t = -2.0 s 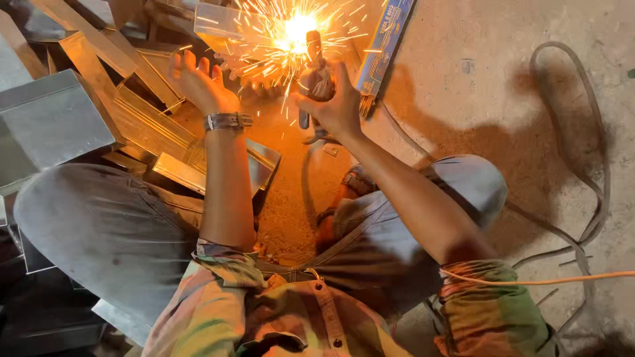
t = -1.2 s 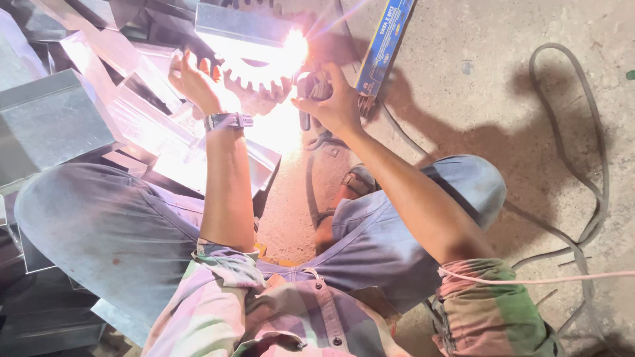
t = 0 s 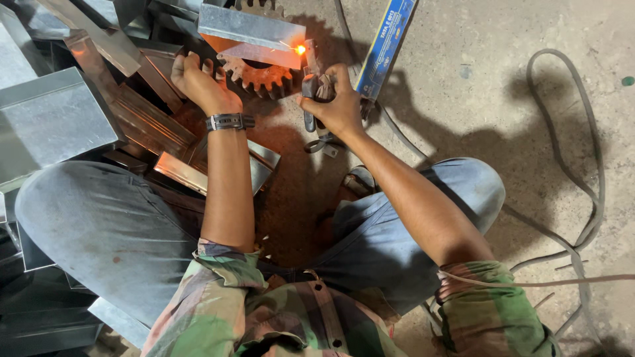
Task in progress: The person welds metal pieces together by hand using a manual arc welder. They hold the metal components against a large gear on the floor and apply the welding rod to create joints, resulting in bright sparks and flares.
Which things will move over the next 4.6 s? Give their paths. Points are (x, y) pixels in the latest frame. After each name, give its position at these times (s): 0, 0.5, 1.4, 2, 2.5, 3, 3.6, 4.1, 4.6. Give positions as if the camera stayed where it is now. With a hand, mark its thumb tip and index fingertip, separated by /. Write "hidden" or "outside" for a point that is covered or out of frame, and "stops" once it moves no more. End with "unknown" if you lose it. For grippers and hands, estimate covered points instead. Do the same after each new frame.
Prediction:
electrode holder with cable: (313, 85) (314, 91) (556, 71) (542, 68) (558, 60) (537, 73) (539, 68) (423, 60) (401, 95)
long welding rod: hidden hidden hidden hidden (354, 133) hidden hidden (336, 154) (263, 75)
left hand: (192, 57)/(182, 56) (192, 58)/(184, 56) (291, 109)/(294, 112) (357, 116)/(356, 112) (342, 162)/(336, 164) (329, 143)/(324, 140) (329, 166)/(327, 162) (355, 70)/(359, 73) (273, 64)/(275, 63)
right hand: (300, 98)/(326, 78) (305, 102)/(323, 75) (633, 51)/(562, 43) (600, 53)/(548, 51) (625, 41)/(565, 35) (591, 51)/(562, 54) (568, 63)/(545, 52) (415, 77)/(449, 62) (380, 115)/(410, 89)

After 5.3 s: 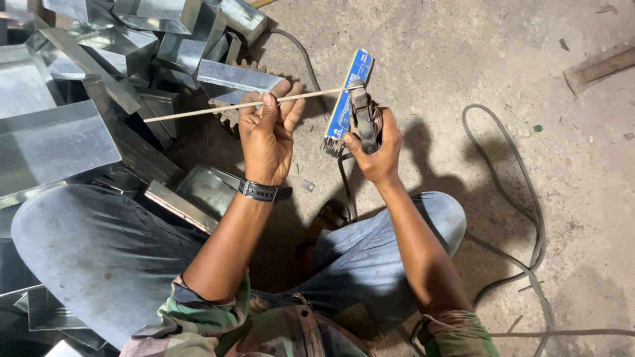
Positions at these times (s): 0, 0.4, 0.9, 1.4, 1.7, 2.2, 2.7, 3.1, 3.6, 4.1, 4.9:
electrode holder with cable: (364, 117) (362, 113) (403, 105) (363, 136) (382, 151) (461, 122) (448, 118) (445, 116) (453, 120) (446, 121) (437, 135)
long welding rod: (250, 104) (249, 114) (286, 86) (278, 84) (294, 101) (379, 84) (364, 80) (361, 81) (368, 76) (362, 84) (362, 95)
left hand: (266, 97)/(266, 94) (276, 98)/(280, 99) (243, 89)/(231, 83) (205, 88)/(202, 91) (236, 93)/(215, 78) (143, 90)/(137, 88) (145, 104)/(141, 103) (154, 114)/(141, 115) (153, 113)/(140, 114) (158, 117)/(144, 115) (163, 116)/(153, 113)
right hand: (344, 133)/(364, 119) (343, 134)/(365, 121) (380, 131)/(392, 103) (333, 163)/(355, 131) (362, 173)/(383, 133) (447, 131)/(454, 112) (437, 127)/(441, 104) (433, 124)/(440, 105) (443, 125)/(446, 103) (437, 128)/(439, 106) (439, 122)/(432, 120)

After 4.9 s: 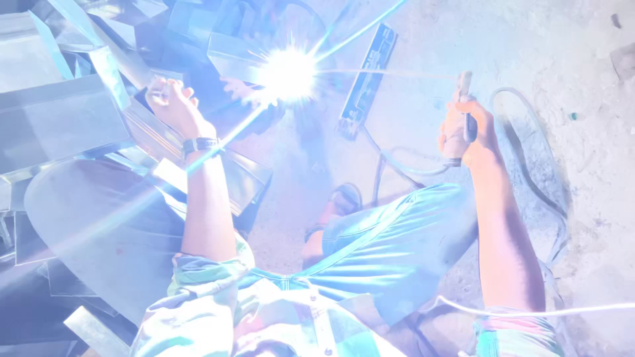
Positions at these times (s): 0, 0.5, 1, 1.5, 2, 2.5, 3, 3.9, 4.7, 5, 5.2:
electrode holder with cable: (459, 119) (471, 111) (466, 114) (460, 120) (482, 114) (472, 112) (474, 120) (475, 111) stops
long welding rod: (382, 72) (388, 62) (387, 66) (380, 72) (397, 57) (387, 67) (394, 58) (410, 67) (391, 62) (388, 67) (391, 58)
left hand: (172, 84)/(162, 81) (175, 82)/(169, 82) (177, 83)/(172, 82) (174, 86)/(170, 85) (175, 86)/(170, 86) (173, 85)/(169, 84) (173, 87)/(168, 87) (169, 86)/(164, 85) (169, 86)/(164, 85) (172, 86)/(164, 86) (186, 79)/(180, 82)
right hand: (463, 105)/(454, 103) (460, 115)/(468, 100) (457, 116)/(461, 95) (456, 113)/(455, 102) (458, 128)/(475, 103) (455, 127)/(467, 109) (475, 113)/(467, 104) (461, 120)/(468, 99) stops

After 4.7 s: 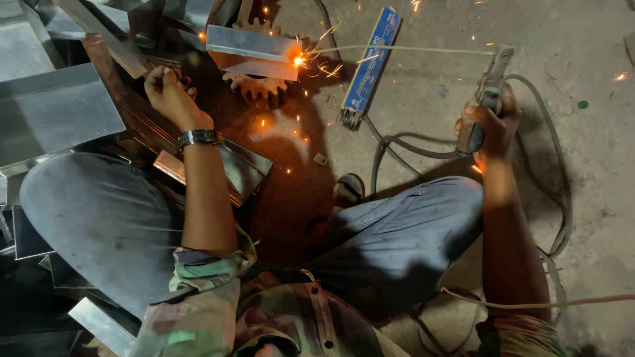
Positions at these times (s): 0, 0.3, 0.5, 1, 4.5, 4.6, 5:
long welding rod: (399, 48) (396, 53) (399, 43) (404, 37) (394, 41) (393, 41) (412, 23)
left hand: (169, 71)/(164, 70) (172, 71)/(165, 71) (186, 64)/(180, 67) (237, 14)/(232, 20) unknown
right hand: (473, 109)/(481, 83) (470, 109)/(475, 86) (473, 108)/(479, 84) (471, 108)/(479, 85) (470, 102)/(477, 75) (467, 103)/(474, 75) (479, 96)/(487, 75)

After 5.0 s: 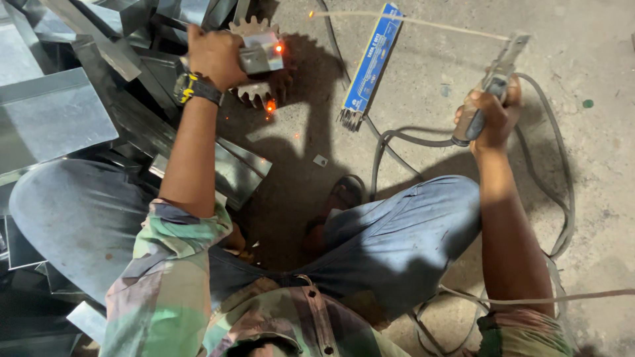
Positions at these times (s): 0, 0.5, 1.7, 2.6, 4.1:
small galvanized metal tray: (248, 55) (246, 76) (238, 35) hidden (244, 47)
long welding rod: (410, 21) (399, 31) (387, 38) (394, 39) (408, 20)
left hand: (240, 73)/(241, 57) (217, 44)/(227, 62) (153, 18)/(146, 22) (146, 15)/(140, 20) (238, 21)/(232, 15)
right hand: (479, 94)/(487, 72) (474, 97)/(480, 73) (465, 99)/(472, 69) (464, 101)/(476, 72) (475, 102)/(485, 74)

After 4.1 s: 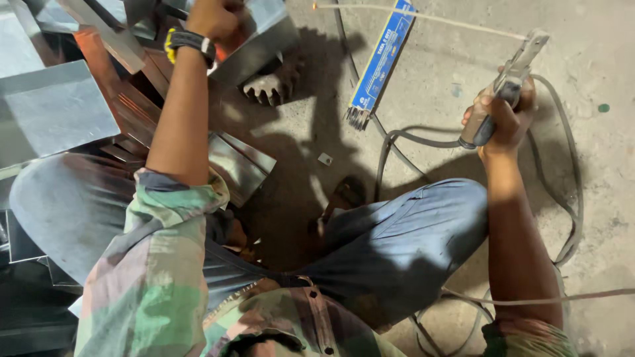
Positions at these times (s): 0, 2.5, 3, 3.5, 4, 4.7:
electrode holder with cable: (502, 91) (501, 99) (503, 106) (508, 108) (495, 99) (473, 101)
small galvanized metal tray: (253, 42) (257, 58) (254, 74) outside hidden hidden
long welding rod: (422, 16) (460, 21) (461, 5) outside outside (420, 10)
wide galvanized metal tray: (56, 112) (56, 112) (56, 112) (56, 112) (56, 112) outside
right hand: (489, 100)/(500, 72) (488, 101)/(506, 78) (498, 101)/(516, 85) (512, 96)/(520, 90) (493, 88)/(503, 84) (471, 91)/(479, 83)

